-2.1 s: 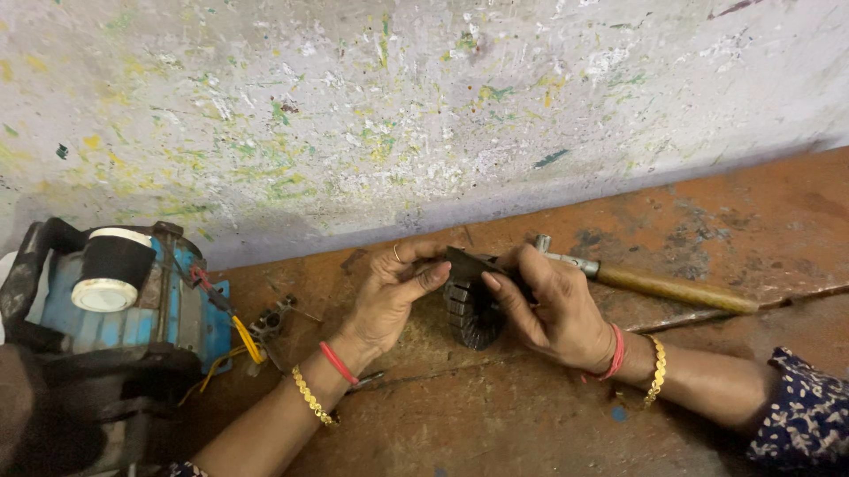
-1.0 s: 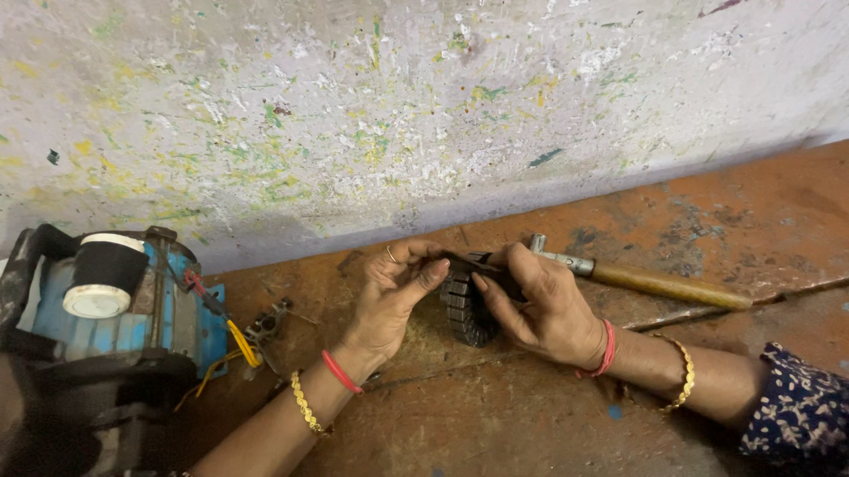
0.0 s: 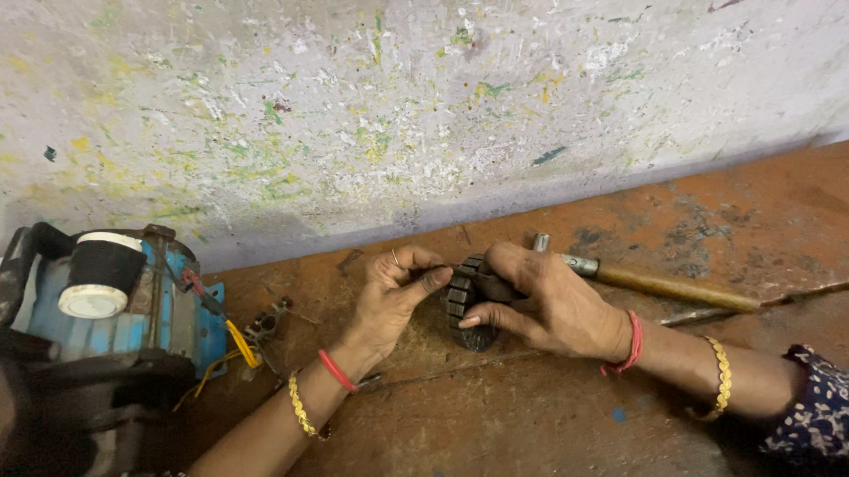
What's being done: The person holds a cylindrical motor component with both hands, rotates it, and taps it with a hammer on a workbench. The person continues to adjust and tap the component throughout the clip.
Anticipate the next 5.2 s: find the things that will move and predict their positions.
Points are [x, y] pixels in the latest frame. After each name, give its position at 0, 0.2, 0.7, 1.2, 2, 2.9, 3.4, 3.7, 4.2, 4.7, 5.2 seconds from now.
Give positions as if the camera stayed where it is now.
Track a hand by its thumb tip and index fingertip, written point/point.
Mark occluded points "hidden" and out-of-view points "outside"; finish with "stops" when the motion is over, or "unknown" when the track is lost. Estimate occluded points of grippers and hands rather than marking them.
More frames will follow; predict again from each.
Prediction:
left hand: [446, 274]/[445, 269] [444, 277]/[443, 269] [449, 271]/[445, 271] [452, 277]/[448, 274] [453, 270]/[449, 280] [449, 263]/[446, 274] [440, 252]/[441, 262] [437, 258]/[440, 261] [438, 270]/[440, 265] [438, 264]/[442, 263] [440, 260]/[442, 266]
right hand: [470, 323]/[511, 289] [476, 305]/[499, 285] [503, 286]/[505, 273] [469, 333]/[514, 295] [466, 333]/[524, 300] [465, 331]/[516, 297] [480, 288]/[508, 289] [491, 278]/[488, 279] [485, 296]/[505, 291] [485, 290]/[506, 283] [481, 293]/[495, 284]

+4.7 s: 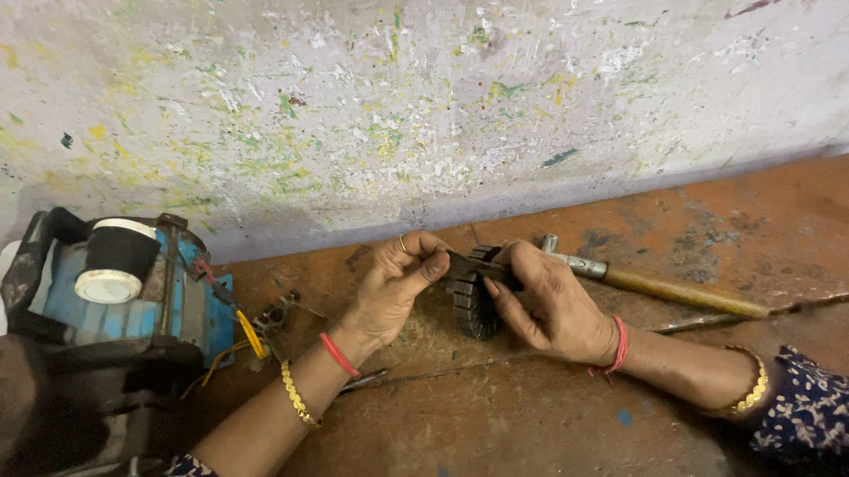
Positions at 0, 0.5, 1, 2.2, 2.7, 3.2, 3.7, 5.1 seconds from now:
flat rusty metal blade: [490, 272] [485, 270] [490, 278] [488, 281] [493, 296] [493, 284] [492, 277] [550, 219]
left hand: [446, 261]/[449, 260] [447, 258]/[450, 264] [447, 273]/[445, 266] [443, 282]/[442, 276] [451, 283]/[445, 285] [448, 268]/[444, 273] [446, 259]/[445, 264] [479, 339]/[471, 247]
right hand: [493, 288]/[513, 281] [488, 291]/[503, 282] [492, 292]/[512, 287] [486, 297]/[509, 287] [469, 329]/[515, 308] [469, 323]/[520, 299] [469, 316]/[515, 291] [539, 205]/[548, 234]

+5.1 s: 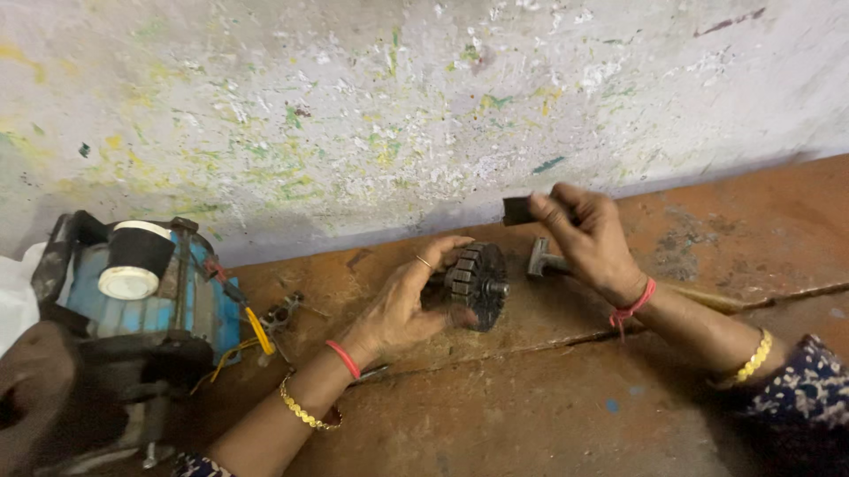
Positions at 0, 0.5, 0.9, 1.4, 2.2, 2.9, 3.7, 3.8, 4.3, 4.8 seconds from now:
slotted round motor core with shaft: [476, 286] [465, 283] [460, 280] [487, 284] [493, 287] [452, 264] [446, 263] [449, 262] [451, 264] [453, 271]
hammer with wooden handle: [637, 284] [637, 284] [619, 268] [620, 274] [613, 249] [581, 255] [576, 265] [577, 262] [583, 255] [580, 273]
flat rusty metal blade: [541, 209] [515, 303] stops
left hand: [477, 324]/[468, 241] [469, 339]/[454, 229] [454, 336]/[443, 232] [480, 337]/[483, 261] [516, 348]/[489, 233] [458, 303]/[457, 244] [457, 305]/[455, 249] [458, 305]/[451, 242] [454, 305]/[457, 239] [453, 312]/[454, 250]
right hand: [532, 199]/[540, 227] [516, 249]/[538, 244] [540, 271]/[544, 231] [582, 295]/[574, 250] [584, 242]/[573, 227] [535, 256]/[537, 240] [523, 269]/[526, 253] [524, 266]/[521, 250] [538, 254]/[545, 247] [519, 277]/[522, 263]

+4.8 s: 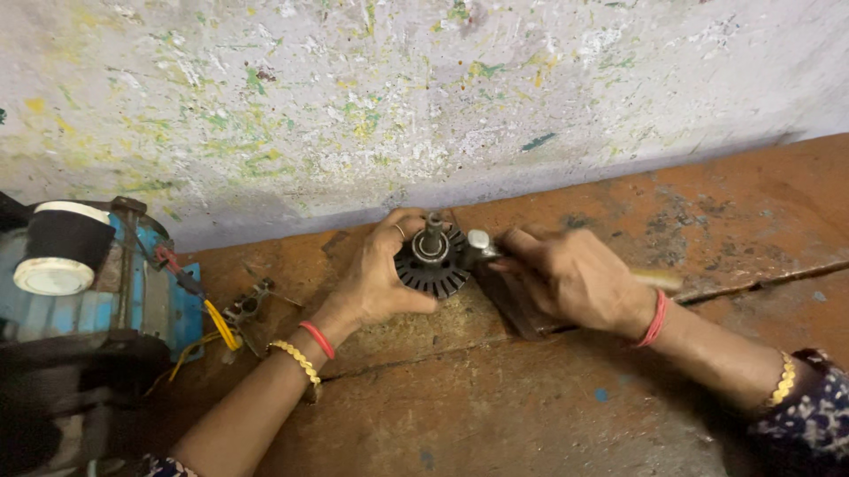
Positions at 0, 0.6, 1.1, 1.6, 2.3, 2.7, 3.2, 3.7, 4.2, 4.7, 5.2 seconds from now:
slotted round motor core with shaft: [432, 260] [427, 258] [428, 264] [429, 263] [431, 261] [433, 258] [429, 267] [421, 266] [448, 269] stops
hammer with wooden handle: [570, 264] [562, 262] [561, 272] [567, 262] [568, 258] [569, 256] [569, 257] [565, 253] [564, 252] [568, 225] [581, 220]
left hand: [432, 304]/[434, 237] [434, 303]/[439, 231] [426, 310]/[438, 233] [453, 314]/[439, 235] [449, 291]/[435, 231] [460, 311]/[417, 195] [394, 238]/[406, 214] [416, 250]/[410, 238] [451, 277]/[438, 256] [463, 279]/[449, 254] [458, 279]/[457, 254]
right hand: [505, 267]/[508, 253] [518, 255]/[525, 254] [498, 276]/[506, 261] [502, 247]/[516, 238] [502, 246]/[516, 239] [505, 245]/[518, 234] [503, 249]/[515, 238] [498, 253]/[513, 231] [511, 256]/[525, 231] [530, 216]/[540, 208] [528, 221]/[521, 191]

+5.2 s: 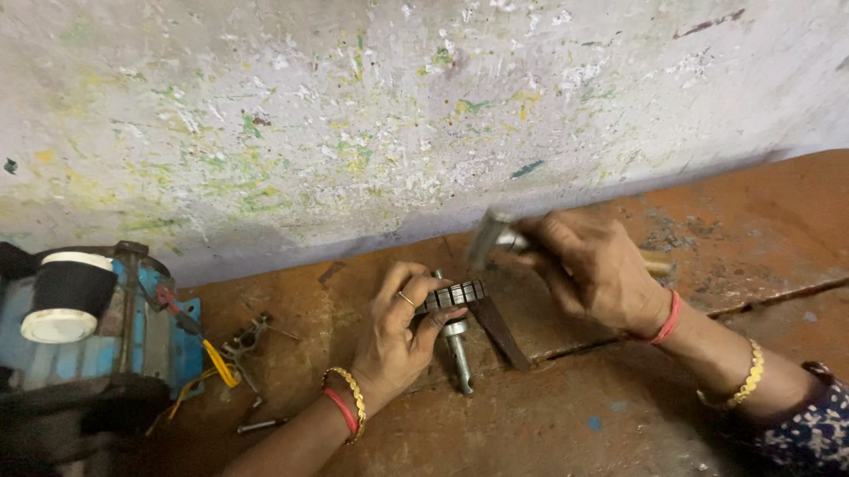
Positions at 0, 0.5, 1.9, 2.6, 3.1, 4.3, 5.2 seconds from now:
hammer with wooden handle: [572, 252] [569, 254] [614, 251] [613, 258] [614, 264] [596, 251] [584, 266]
left hand: [454, 309]/[452, 285] [452, 308]/[447, 282] [460, 303]/[448, 276] [461, 304]/[447, 278] [454, 307]/[446, 275] [471, 318]/[443, 294] [471, 323]/[442, 302]
right hand: [520, 253]/[512, 224] [521, 262]/[513, 229] [547, 272]/[517, 234] [551, 279]/[514, 242] [548, 288]/[513, 248] [548, 244]/[543, 210] [528, 277]/[513, 250]

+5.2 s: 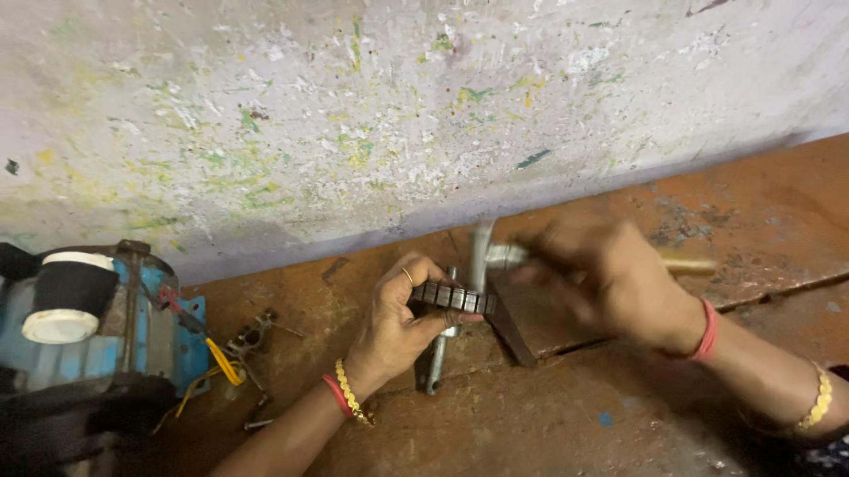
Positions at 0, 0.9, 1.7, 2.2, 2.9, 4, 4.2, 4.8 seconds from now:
slotted round motor core with shaft: [451, 301] [448, 298] [432, 294] [433, 295] [430, 300] [446, 301] stops
hammer with wooden handle: [586, 260] [585, 249] [563, 248] [559, 245] [565, 245] stops
left hand: [473, 319]/[444, 299] [471, 316]/[444, 296] [454, 308]/[429, 286] [458, 315]/[432, 284] [460, 314]/[428, 288] [465, 320]/[439, 295] [466, 320]/[441, 297] [466, 314]/[439, 290]
right hand: [530, 272]/[513, 245] [521, 270]/[519, 240] [529, 246]/[530, 219] [518, 252]/[513, 218] [512, 267]/[507, 246] [520, 273]/[518, 253] [525, 256]/[522, 260] [521, 272]/[517, 245]

